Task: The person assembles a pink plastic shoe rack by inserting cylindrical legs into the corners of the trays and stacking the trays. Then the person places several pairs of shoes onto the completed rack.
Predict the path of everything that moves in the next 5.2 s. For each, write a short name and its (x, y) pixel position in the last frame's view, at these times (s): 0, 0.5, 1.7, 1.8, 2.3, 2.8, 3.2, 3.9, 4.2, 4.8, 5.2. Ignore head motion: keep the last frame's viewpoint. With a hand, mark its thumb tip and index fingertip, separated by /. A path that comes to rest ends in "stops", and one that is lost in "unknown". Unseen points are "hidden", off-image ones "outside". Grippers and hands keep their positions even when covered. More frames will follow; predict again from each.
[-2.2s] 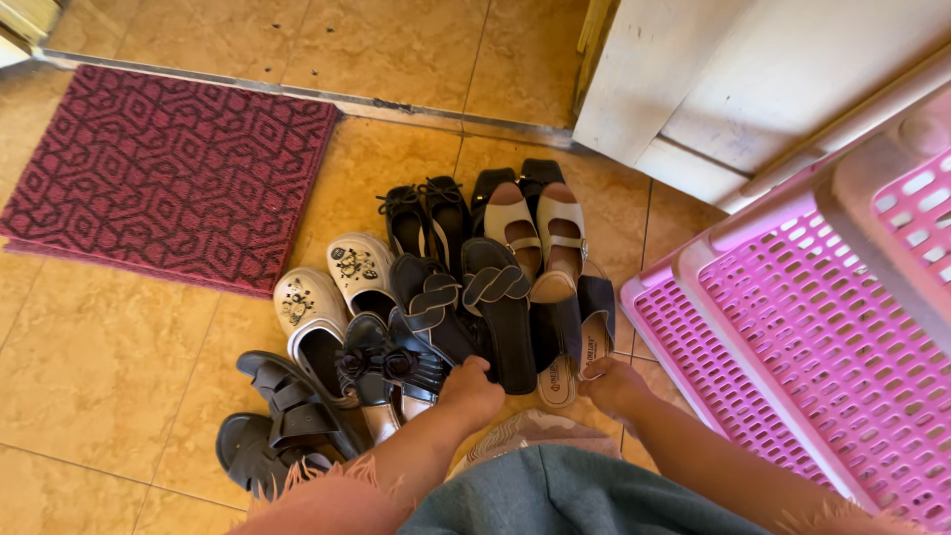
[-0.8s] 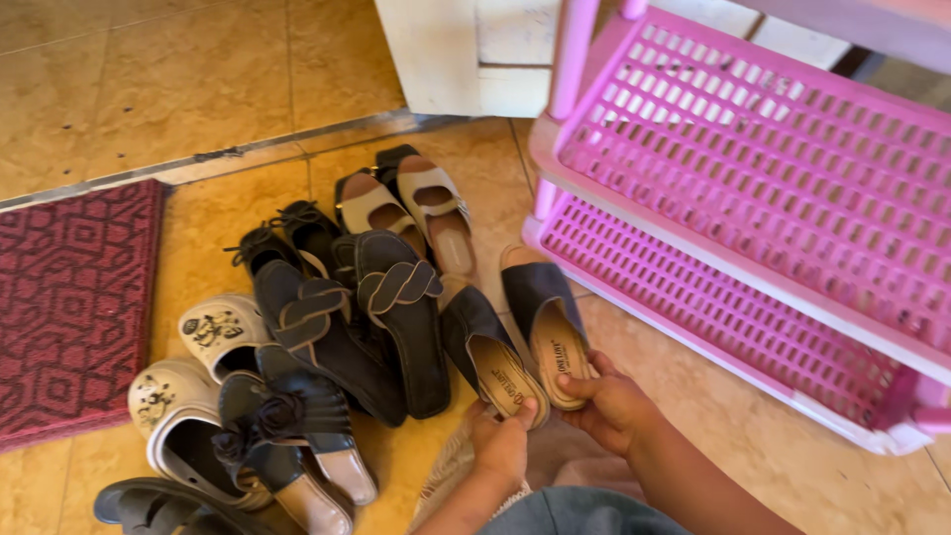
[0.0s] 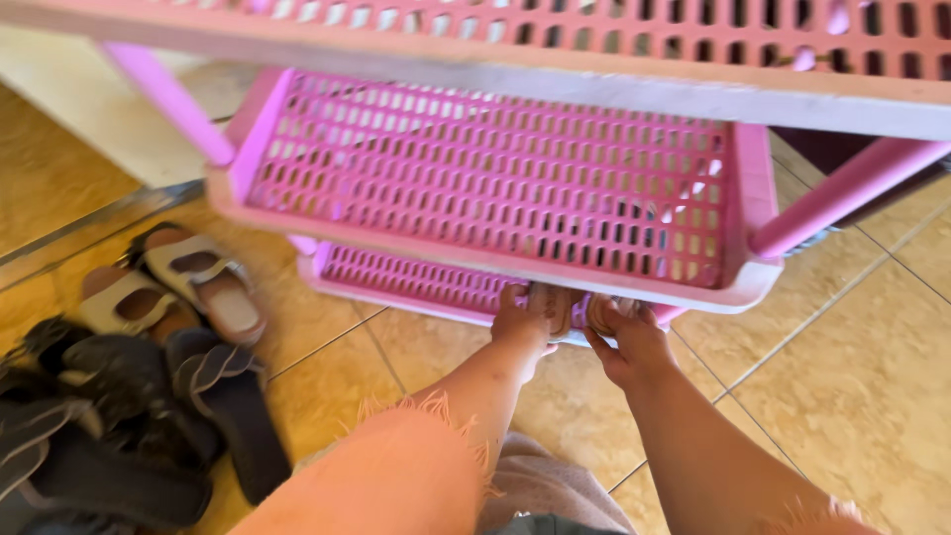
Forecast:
black braided-strap slide: (89, 468) (89, 468) (115, 435) (119, 436) (75, 472) (99, 484) (326, 252) (591, 146) (581, 126) stops
black braided-strap slide: (230, 409) (230, 409) (230, 409) (230, 409) (293, 366) (271, 379) (486, 186) (707, 138) (720, 131) stops
black flower slide: outside outside outside outside outside outside outside outside outside outside (144, 534)
left hand: (542, 323)/(527, 293) (552, 294)/(538, 266) outside outside (139, 532)/outside (207, 533)/(204, 525) (400, 380)/(379, 347) (593, 219)/(566, 234) (553, 248)/(493, 190) outside outside
right hand: (607, 310)/(624, 293) (616, 315)/(627, 296) (147, 499)/(204, 462) (139, 516)/(200, 472) (236, 470)/(284, 461) (250, 493)/(259, 437) (469, 353)/(488, 271) (682, 217)/(744, 169) (620, 260)/(658, 205) outside/(238, 515) outside

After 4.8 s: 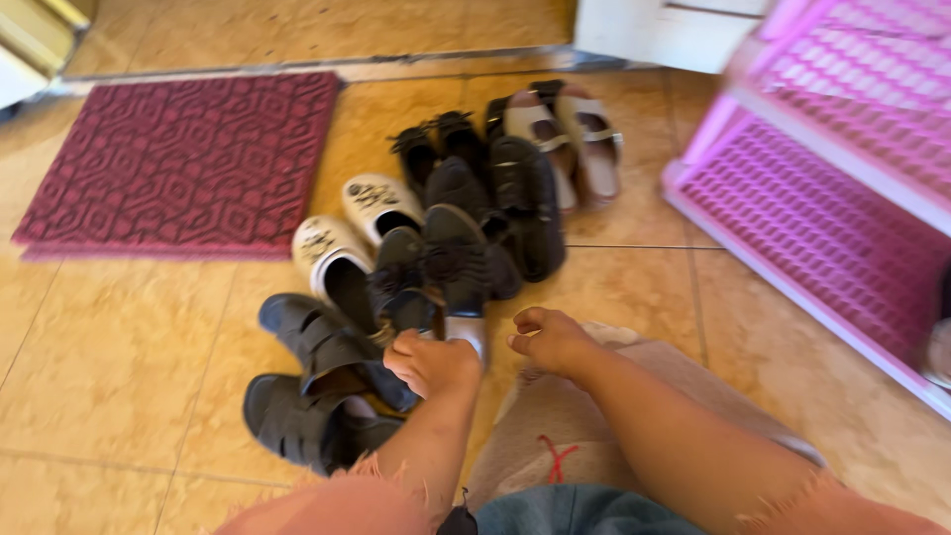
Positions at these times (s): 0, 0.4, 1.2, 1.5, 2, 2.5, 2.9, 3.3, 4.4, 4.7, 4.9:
black flower slide: (401, 282) (421, 315) (750, 173) outside (949, 112) (943, 169) stops
black flower slide: (459, 275) (472, 290) (938, 166) outside outside outside stops
black chunky sandal: (468, 208) (468, 208) (468, 208) (468, 208) (468, 208) (468, 208) (468, 208) (468, 208) (527, 247) (727, 246) (796, 239)
black chunky sandal: (528, 205) (528, 205) (528, 205) (528, 205) (528, 205) (528, 205) (528, 205) (528, 205) (590, 230) (800, 271) (866, 279)
left hand: (451, 340)/(411, 331) (431, 344)/(397, 340) (729, 217)/(722, 191) (921, 192)/(906, 172) (943, 83)/(918, 80) (950, 177)/(921, 79) (557, 357)/(557, 332) (466, 368)/(461, 346) (548, 306)/(510, 278) (699, 307)/(664, 265) (784, 277)/(739, 247)
right hand: (512, 339)/(520, 321) (482, 343)/(484, 336) (830, 251)/(880, 209) outside outside outside (601, 325)/(607, 304) (503, 343)/(508, 328) (590, 301)/(601, 277) (753, 333)/(749, 324) (847, 316)/(839, 313)

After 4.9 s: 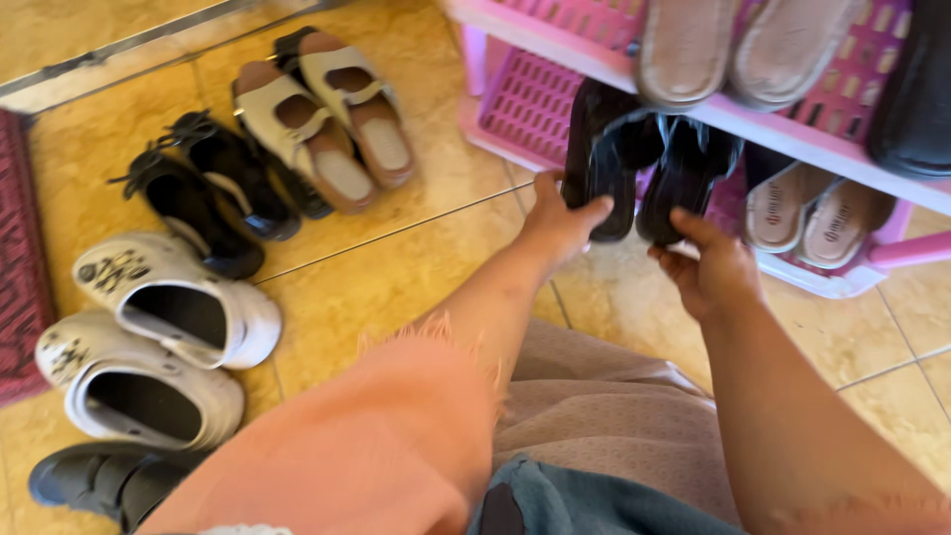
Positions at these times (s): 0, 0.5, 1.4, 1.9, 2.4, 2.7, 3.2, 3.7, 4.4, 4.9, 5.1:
black chunky sandal: (605, 156) (643, 150) (656, 121) stops
black chunky sandal: (687, 175) (704, 162) (711, 141) stops
beige buckle sandal: (300, 134) (300, 134) (342, 130) (355, 148) (536, 145) (555, 95) (552, 71) stops
beige buckle sandal: (357, 107) (357, 107) (394, 102) (422, 131) (614, 152) (613, 111) (604, 95) (609, 82) stops
black square-toe slide: (282, 175) (282, 175) (282, 175) (282, 175) (282, 175) (282, 175) (282, 175) (282, 175) (304, 120) (353, 158) (369, 124)
black square-toe slide: (294, 48) (294, 48) (294, 48) (294, 48) (294, 48) (294, 48) (294, 48) (294, 48) (360, 105) (427, 135) (477, 100)
left hand: (608, 201)/(562, 176) (641, 153)/(616, 131) (396, 178)/(384, 195) (420, 226)/(406, 221) (527, 233)/(504, 211) (556, 151)/(527, 136) (543, 88)/(537, 86) (464, 157)/(454, 157) (384, 178)/(355, 221) (424, 270)/(400, 262) (449, 283)/(421, 264)
right hand: (682, 218)/(676, 216) (707, 178)/(711, 173) (428, 143)/(435, 144) (450, 203)/(472, 177) (589, 216)/(615, 199) (611, 126)/(615, 120) (596, 116)/(622, 120) (548, 151)/(554, 150) (397, 170)/(427, 140) (467, 246)/(486, 214) (503, 260)/(517, 212)

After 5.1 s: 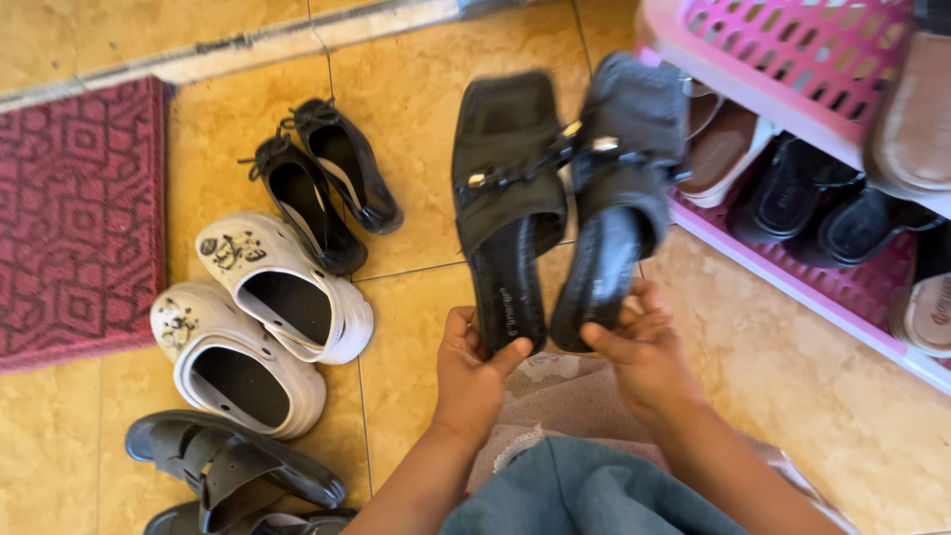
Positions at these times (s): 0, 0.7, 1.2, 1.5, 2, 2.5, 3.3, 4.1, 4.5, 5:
black square-toe slide: (508, 205) outside outside outside outside hidden hidden outside stops
black square-toe slide: (620, 193) outside outside outside outside hidden hidden outside stops
large dark strapped sandal: (193, 522) (193, 522) (193, 522) (193, 522) (193, 522) (193, 522) (273, 529) (336, 383) outside hidden
large dark strapped sandal: (230, 464) (230, 464) (230, 464) (230, 464) (230, 464) (230, 464) (213, 474) (435, 250) outside hidden
left hand: (528, 341)/(501, 315) (764, 94)/(707, 51) outside outside outside (464, 323)/(447, 295) (321, 534)/outside (395, 499)/(348, 442) (672, 246)/(634, 123) outside
right hand: (585, 325)/(606, 277) (900, 33)/(877, 28) outside outside (836, 70)/(890, 55) (485, 333)/(480, 321) (329, 478)/(337, 446) (543, 400)/(525, 349) outside outside

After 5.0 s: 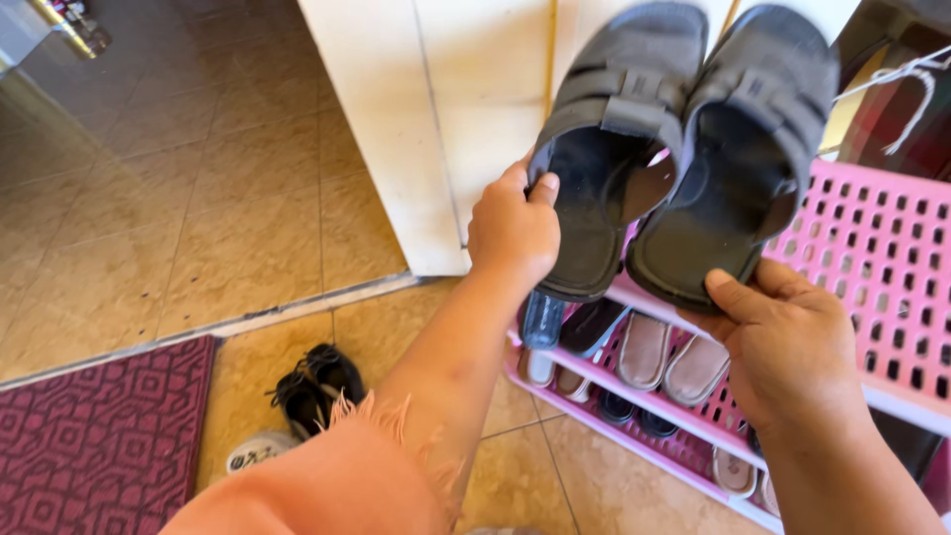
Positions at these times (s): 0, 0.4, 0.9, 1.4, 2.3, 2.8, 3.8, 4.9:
large dark strapped sandal: (736, 156) (723, 179) stops
black ballet flat with bow: (302, 401) (302, 401) (302, 401) (302, 401) (347, 402) (310, 224) (919, 179) (846, 150)
black ballet flat with bow: (336, 376) (336, 376) (336, 376) (336, 376) (380, 371) (404, 197) outside outside
left hand: (551, 180)/(539, 163) (580, 157)/(568, 167) (499, 241)/(475, 204) (381, 415)/(349, 398) (380, 424)/(367, 400) (341, 351)/(339, 296) (907, 334)/outside (793, 286)/(829, 236)
right hand: (721, 274)/(707, 261) (712, 270)/(706, 282) (526, 272)/(532, 284) (384, 398)/(387, 386) (390, 411)/(379, 411) (395, 339)/(374, 339) outside (794, 279)/(814, 262)

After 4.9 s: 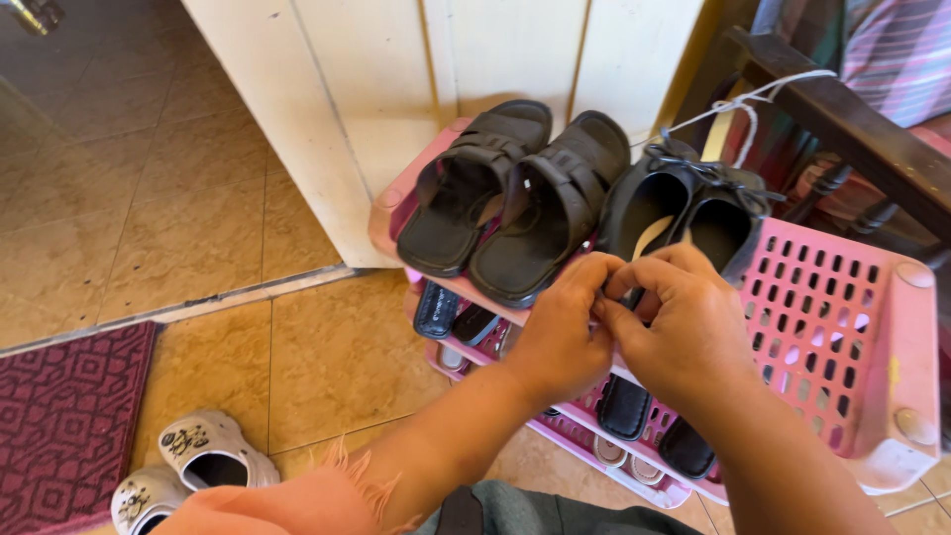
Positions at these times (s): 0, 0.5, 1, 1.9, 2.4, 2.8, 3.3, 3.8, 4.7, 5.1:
black ballet flat with bow: (646, 208) hidden hidden hidden hidden hidden hidden (699, 269) stops
black ballet flat with bow: (718, 230) hidden hidden hidden hidden hidden hidden (799, 304) stops
white clog with charms: (146, 502) (146, 502) (146, 502) (203, 534) (213, 505) (234, 319) (553, 112) outside outside (910, 306)
white clog with charms: (215, 453) (215, 453) (215, 453) (236, 467) (247, 448) (306, 280) (769, 134) outside outside outside
left hand: (605, 313)/(624, 277) (400, 366)/(379, 331) outside/(228, 534) outside (256, 524)/(275, 519) (258, 389)/(264, 387) (548, 299)/(520, 244) outside/(945, 425) (862, 378)/(894, 430) (820, 366)/(857, 416)
right hand: (602, 309)/(615, 296) (381, 352)/(383, 338) (305, 508)/(298, 491) (312, 505)/(304, 487) (309, 478)/(306, 473) (337, 358)/(336, 345) (705, 304)/(720, 296) outside outside outside

